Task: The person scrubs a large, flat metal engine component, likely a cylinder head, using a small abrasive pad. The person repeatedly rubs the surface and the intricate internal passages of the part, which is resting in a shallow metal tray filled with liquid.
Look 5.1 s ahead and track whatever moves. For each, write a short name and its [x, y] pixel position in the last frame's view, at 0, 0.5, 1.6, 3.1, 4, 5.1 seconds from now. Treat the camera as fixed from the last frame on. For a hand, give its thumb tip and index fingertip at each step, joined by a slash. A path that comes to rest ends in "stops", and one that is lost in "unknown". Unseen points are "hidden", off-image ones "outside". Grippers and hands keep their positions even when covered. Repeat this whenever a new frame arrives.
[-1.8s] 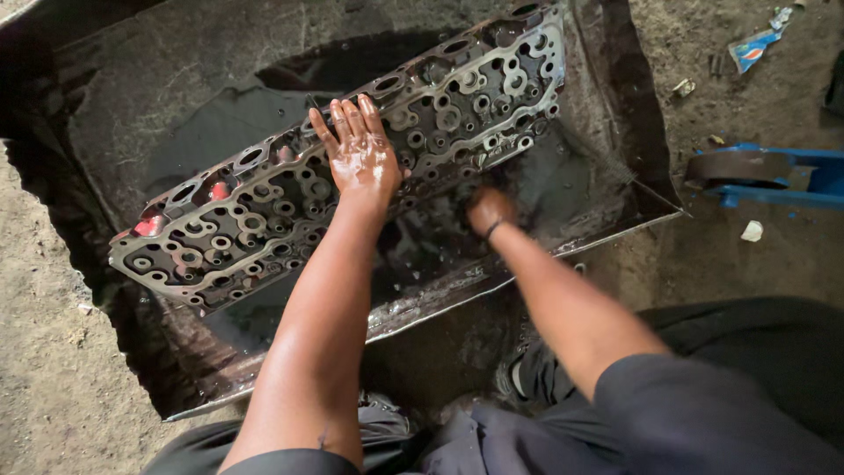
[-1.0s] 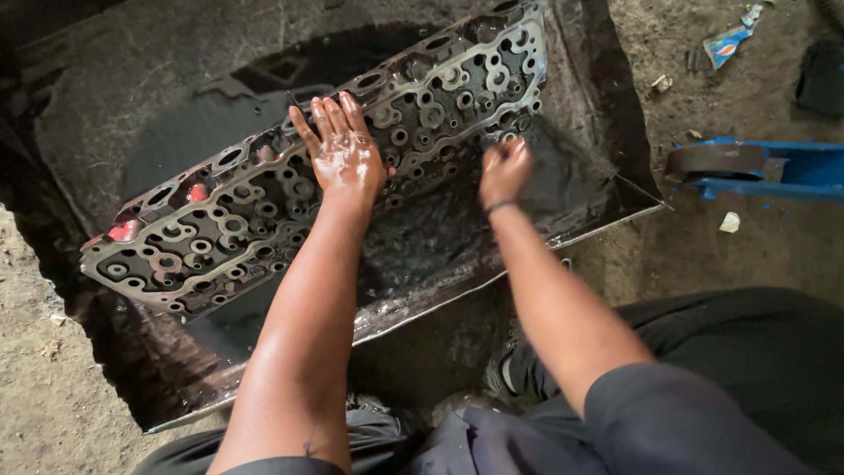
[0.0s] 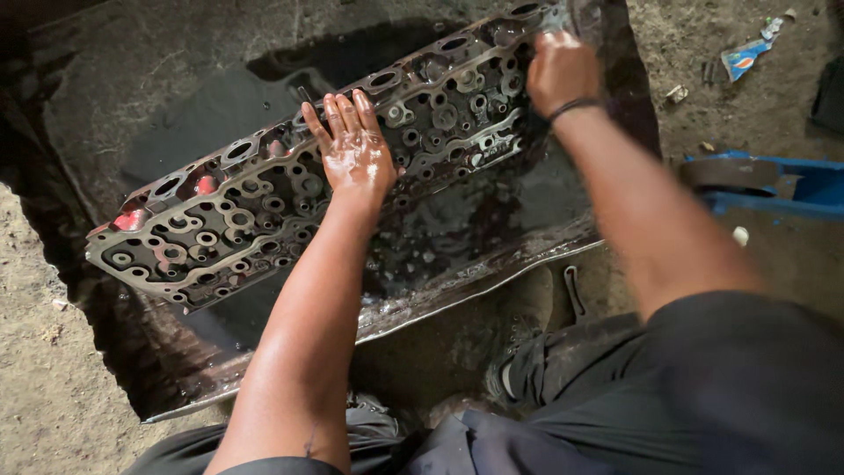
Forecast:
dark wet rag: [538, 47] [541, 48] [532, 52] [457, 222] hidden [364, 312]
left hand: [397, 168]/[351, 90] [398, 169]/[350, 91] [396, 161]/[350, 90] [417, 196]/[398, 146] [390, 305]/[362, 281] [287, 258]/[276, 248]
right hand: [542, 52]/[540, 46] [549, 47]/[545, 44] [524, 49]/[549, 34] [460, 232]/[455, 223] [426, 264]/[430, 248] [356, 313]/[374, 305]

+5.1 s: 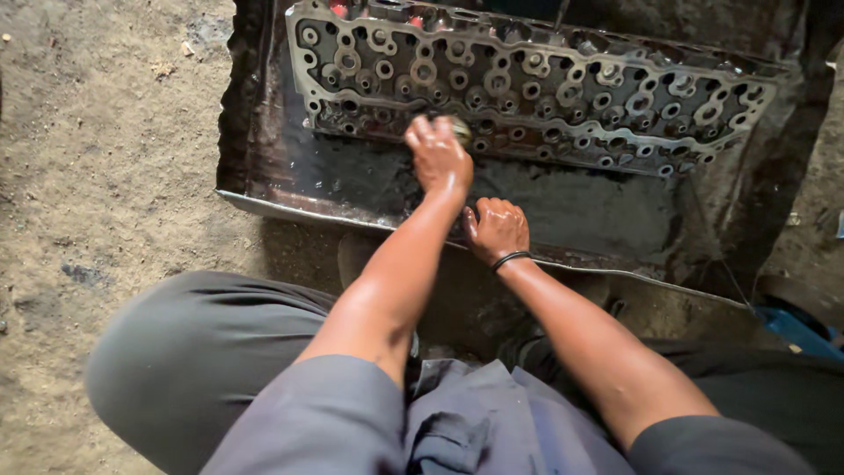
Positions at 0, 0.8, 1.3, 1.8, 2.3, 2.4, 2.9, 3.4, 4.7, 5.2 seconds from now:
small yellowish abrasive pad: [454, 129] [437, 123] [422, 125] [375, 112] [434, 122] [383, 118] [369, 116] [355, 113] [380, 109] [333, 106]
left hand: [440, 133]/[436, 119] [428, 131]/[427, 122] [413, 135]/[401, 120] [391, 103]/[362, 117] [434, 133]/[430, 115] [387, 127]/[375, 124] [449, 139]/[438, 121] [349, 113]/[345, 117] [381, 111]/[376, 110] [344, 112]/[330, 113]

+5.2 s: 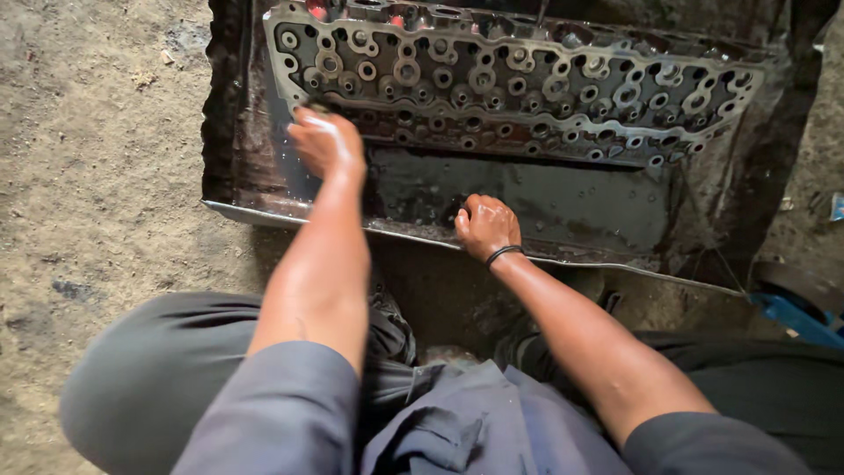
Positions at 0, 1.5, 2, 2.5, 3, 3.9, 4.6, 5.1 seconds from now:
dark wet rag: [460, 207] [461, 207] [461, 206] [467, 208] [469, 218] [551, 181] [627, 130] [507, 131]
small yellowish abrasive pad: [315, 111] [423, 120] [424, 122] [367, 122] [478, 172] hidden hidden hidden
left hand: [327, 116]/[312, 118] [432, 129]/[410, 116] [420, 135]/[408, 119] [372, 123]/[364, 127] [484, 180]/[473, 167] [467, 157]/[461, 150] [454, 103]/[438, 6] [429, 70]/[445, 8]
right hand: [460, 212]/[470, 212] [462, 212]/[472, 212] [461, 211]/[470, 212] [462, 212]/[472, 214] [466, 210]/[476, 212] [531, 202]/[558, 176] [621, 140]/[637, 130] [503, 142]/[504, 136]

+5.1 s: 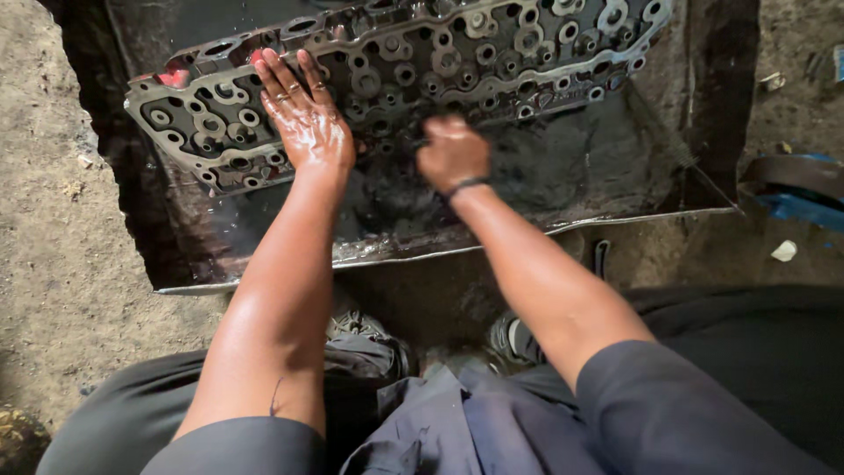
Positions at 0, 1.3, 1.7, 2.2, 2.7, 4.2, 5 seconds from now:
dark wet rag: [435, 132] [532, 108] [623, 70] [482, 119] [520, 109] [415, 139] [423, 134]
left hand: [324, 102]/[293, 46] [372, 126]/[302, 44] [378, 135]/[304, 48] [377, 137]/[306, 49] [368, 130]/[301, 52] [352, 130]/[301, 54] [326, 112]/[305, 55]
right hand: [434, 146]/[434, 138] [527, 120]/[531, 117] [639, 72]/[647, 69] [478, 137]/[487, 120] [513, 122]/[522, 106] [412, 151]/[425, 136] [419, 149]/[428, 133]

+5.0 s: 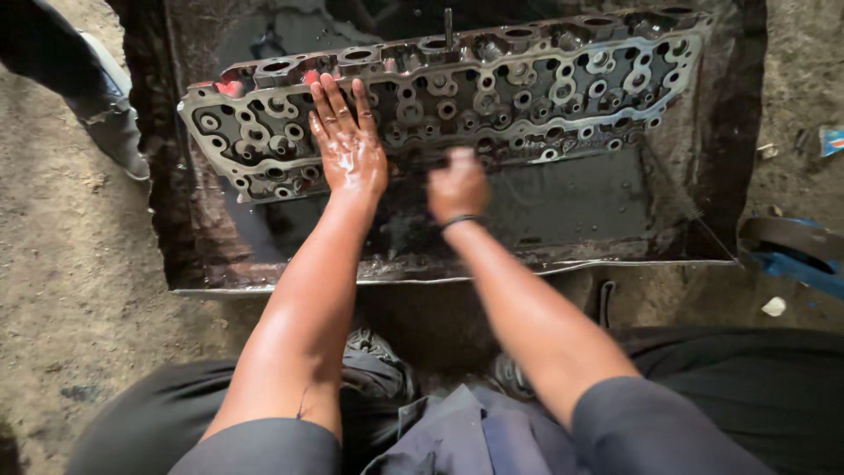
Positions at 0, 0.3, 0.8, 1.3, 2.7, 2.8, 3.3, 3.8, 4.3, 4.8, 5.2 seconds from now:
dark wet rag: [448, 160] [493, 154] [487, 194] [486, 199] [545, 140] [479, 157] [623, 132] [431, 187] [632, 123] [427, 197] [481, 206]
left hand: [363, 131]/[352, 77] [380, 148]/[352, 82] [373, 139]/[350, 78] [384, 146]/[350, 70] [367, 138]/[354, 75] [368, 137]/[353, 76] [388, 155]/[349, 78] [377, 147]/[346, 71] [398, 163]/[350, 78] [380, 138]/[355, 71] [406, 170]/[371, 116]
right hand: [443, 173]/[453, 158] [498, 162]/[513, 149] [469, 208]/[487, 192] [470, 214]/[475, 189] [560, 144]/[561, 146] [497, 146]/[483, 157] [641, 126]/[628, 130] [431, 193]/[438, 181] [619, 118]/[653, 117] [434, 209]/[439, 193] [480, 215]/[486, 205]

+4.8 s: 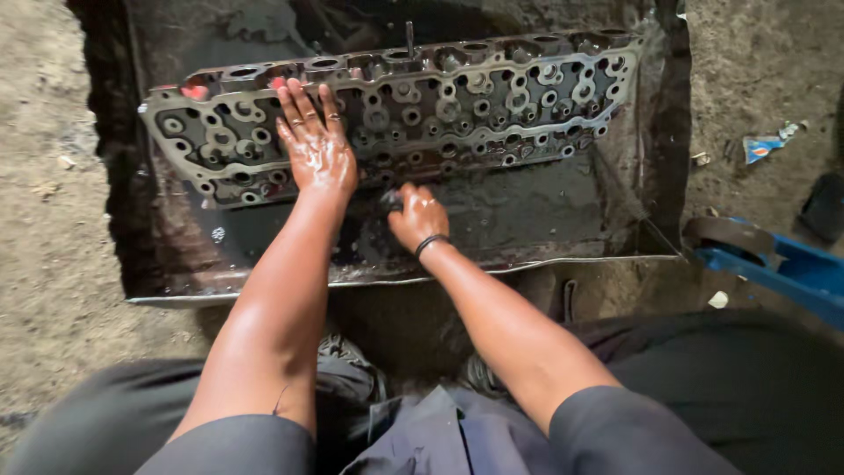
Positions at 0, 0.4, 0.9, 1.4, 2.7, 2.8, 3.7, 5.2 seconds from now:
dark wet rag: [394, 201] [448, 211] [441, 220] [426, 207] [397, 175] [397, 182] [395, 200] [421, 210]
left hand: [346, 142]/[319, 76] [372, 171]/[336, 119] [390, 255]/[378, 233] [437, 244]/[413, 183] [412, 191]/[417, 180] [411, 198]/[409, 181] [403, 195]/[388, 193] [415, 210]/[406, 212]
right hand: [402, 212]/[406, 196] [448, 219]/[453, 209] [448, 227]/[450, 211] [426, 210]/[426, 201] [410, 173]/[396, 179] [402, 181]/[393, 184] [417, 208]/[421, 190] [417, 225]/[428, 223]

